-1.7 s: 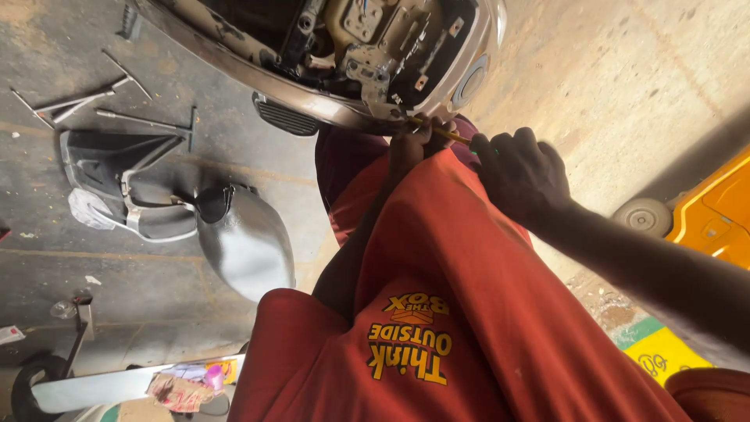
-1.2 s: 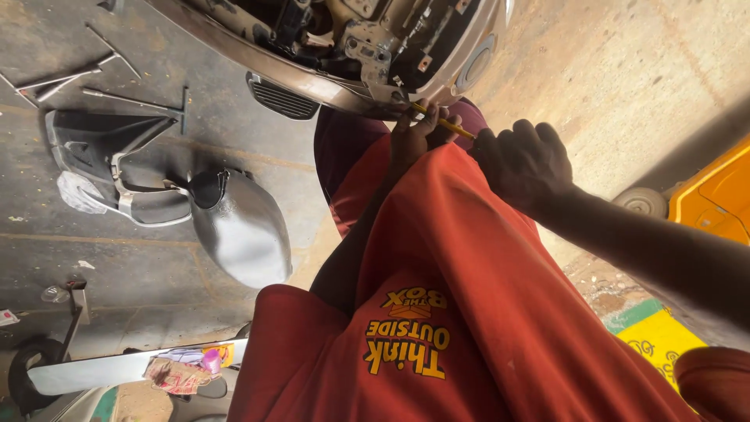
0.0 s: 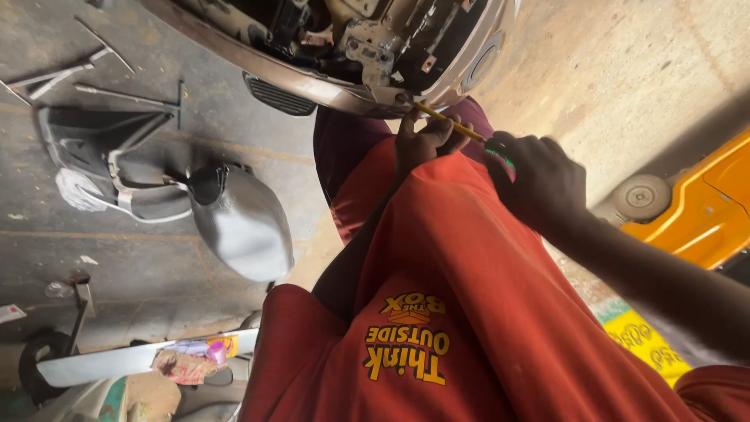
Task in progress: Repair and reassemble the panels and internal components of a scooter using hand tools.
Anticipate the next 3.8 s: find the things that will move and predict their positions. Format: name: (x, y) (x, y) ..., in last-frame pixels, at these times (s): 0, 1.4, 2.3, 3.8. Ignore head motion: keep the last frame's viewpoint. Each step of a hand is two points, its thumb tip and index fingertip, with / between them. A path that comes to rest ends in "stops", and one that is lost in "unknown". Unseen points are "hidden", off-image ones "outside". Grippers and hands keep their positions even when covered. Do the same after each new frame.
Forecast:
yellow screwdriver with green handle: (471, 134) (476, 162) (479, 117) (496, 98)
left hand: (449, 125)/(428, 103) (420, 107)/(417, 99) outside (495, 90)/(475, 85)
right hand: (485, 150)/(488, 159) (508, 174)/(496, 191) (508, 144)/(501, 118) (524, 123)/(527, 112)

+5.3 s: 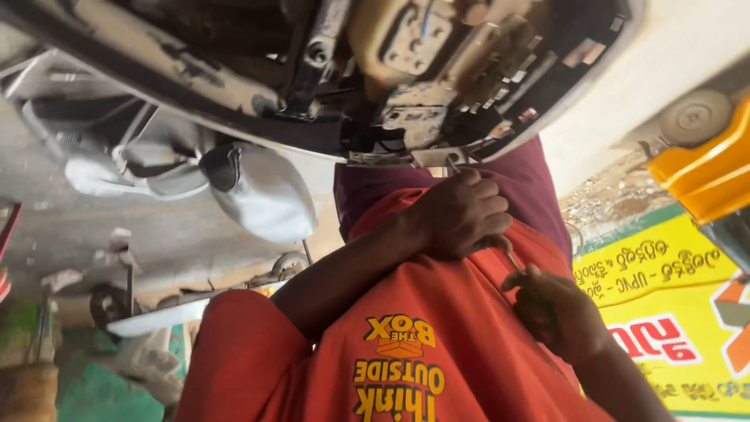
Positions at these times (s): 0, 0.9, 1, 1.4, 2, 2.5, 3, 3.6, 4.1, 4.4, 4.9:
yellow screwdriver with green handle: (509, 253) (510, 275) (508, 267) (510, 275) (489, 235) (491, 219) (498, 207) (525, 220) (535, 219) (525, 220) (519, 217)
left hand: (504, 252)/(487, 230) (516, 250)/(511, 235) (513, 243)/(512, 228) (519, 221)/(501, 216) (464, 188)/(455, 155) (489, 198)/(476, 170) (489, 196)/(483, 170) (488, 180)/(482, 156) (492, 177)/(486, 165) (494, 177)/(489, 165) (491, 169)/(486, 155)
right hand: (534, 292)/(534, 279) (527, 323)/(545, 325) (516, 303)/(537, 307) (510, 328)/(532, 318) (502, 279)/(518, 268) (510, 253)/(526, 252) (535, 223)/(529, 236) (560, 241)/(557, 231) (569, 242)/(563, 245) (552, 246)/(533, 261) (565, 232)/(540, 246)

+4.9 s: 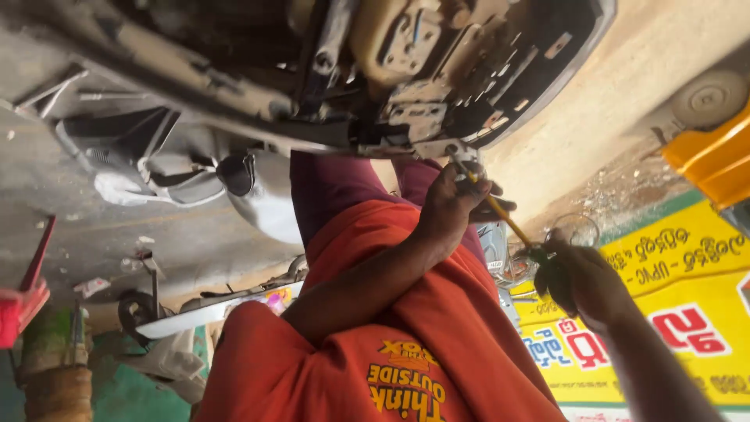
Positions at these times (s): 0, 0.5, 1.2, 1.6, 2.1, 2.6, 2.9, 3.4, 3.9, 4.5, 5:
yellow screwdriver with green handle: (511, 223) (510, 227) (507, 236) (458, 243) (420, 336) (438, 314) (436, 312) (451, 305) (449, 251) (440, 260) (448, 255)
left hand: (482, 177)/(477, 162) (483, 186)/(478, 165) (477, 226)/(467, 192) (422, 208)/(405, 170) (356, 154)/(271, 158) (352, 159)/(263, 160) (346, 172)/(263, 200) (363, 183)/(272, 202) (421, 195)/(428, 164) (424, 219)/(419, 166) (429, 231)/(417, 173)
right hand: (555, 237)/(532, 251) (526, 266)/(526, 259) (528, 262)/(548, 257) (472, 313)/(503, 293) (460, 347)/(471, 351) (485, 323)/(463, 323) (480, 326)/(485, 324) (484, 318)/(491, 314) (451, 338)/(480, 317) (440, 341)/(474, 328) (449, 313)/(492, 303)

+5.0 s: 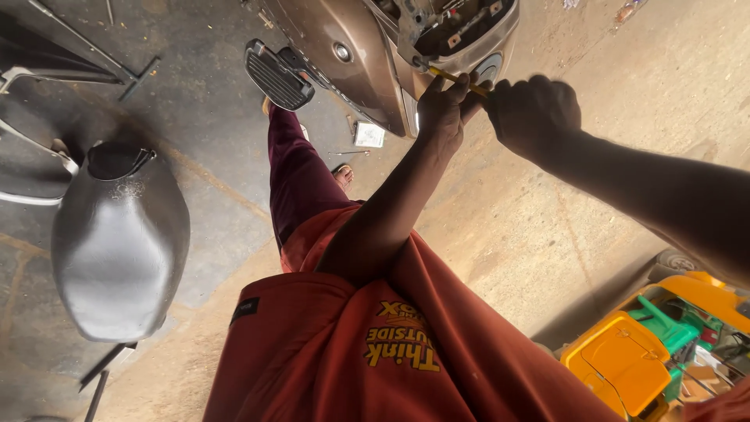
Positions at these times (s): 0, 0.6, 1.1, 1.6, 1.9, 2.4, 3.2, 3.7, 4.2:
yellow screwdriver with green handle: (476, 89) (473, 91) (471, 88) (475, 97) (477, 101) (470, 89) (479, 92) (480, 112) (471, 104)
left hand: (466, 74)/(453, 66) (466, 77)/(454, 69) (462, 77)/(452, 67) (461, 89)/(450, 76) (458, 87)/(449, 76) (452, 80)/(450, 71) (465, 75)/(459, 75) (470, 98)/(460, 85) (457, 97)/(441, 88)
right hand: (485, 95)/(509, 102) (485, 92)/(498, 97) (487, 105)/(498, 107) (493, 101)/(501, 113) (495, 103)/(500, 107) (497, 102)/(504, 99) (493, 87)/(507, 116) (499, 126)/(506, 123) (497, 128)/(492, 96)

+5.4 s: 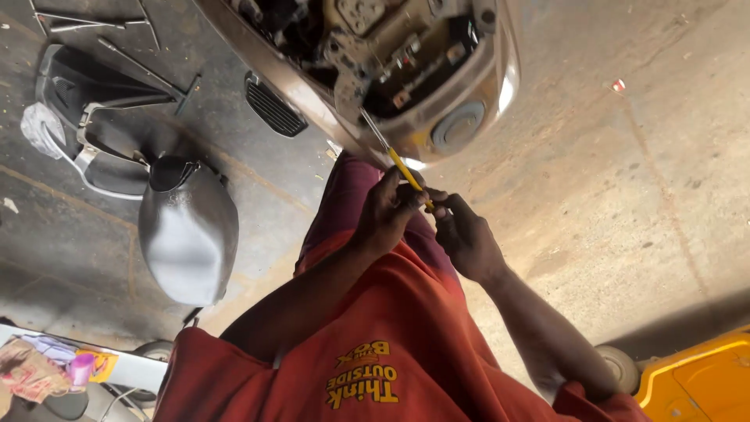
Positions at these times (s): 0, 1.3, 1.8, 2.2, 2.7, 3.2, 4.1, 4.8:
yellow screwdriver with green handle: (410, 178) hidden hidden hidden (494, 67) (455, 71) (460, 71) (459, 63)
bronze scooter rear body panel: (311, 103) (287, 97) (274, 128) (274, 95) (410, 154) (391, 151) stops
left hand: (423, 191)/(420, 182) (355, 116)/(325, 98) (313, 144)/(252, 104) (315, 105)/(312, 94) (337, 65)/(323, 72) (330, 65)/(313, 77) (301, 144)/(275, 139) (332, 82)/(297, 73)
right hand: (439, 210)/(430, 200) (580, 101)/(568, 102) unknown

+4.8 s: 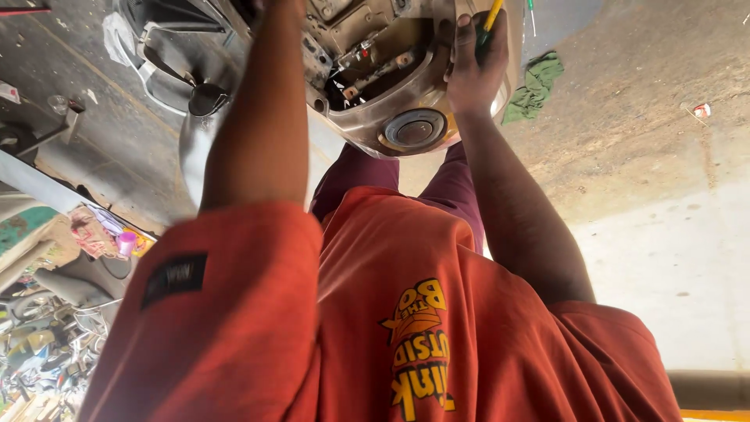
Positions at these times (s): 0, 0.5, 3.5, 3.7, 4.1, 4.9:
yellow screwdriver with green handle: (493, 14) (516, 20) hidden hidden hidden (255, 50)
bronze scooter rear body panel: (387, 111) (365, 121) (283, 118) (282, 118) (277, 116) (277, 113)
left hand: (332, 10)/outside (319, 77)/(310, 55) (345, 141)/(328, 138) (344, 142)/(327, 137) (341, 139)/(326, 137) (338, 136)/(327, 140)
right hand: (468, 21)/(469, 29) (472, 53)/(488, 44) unknown

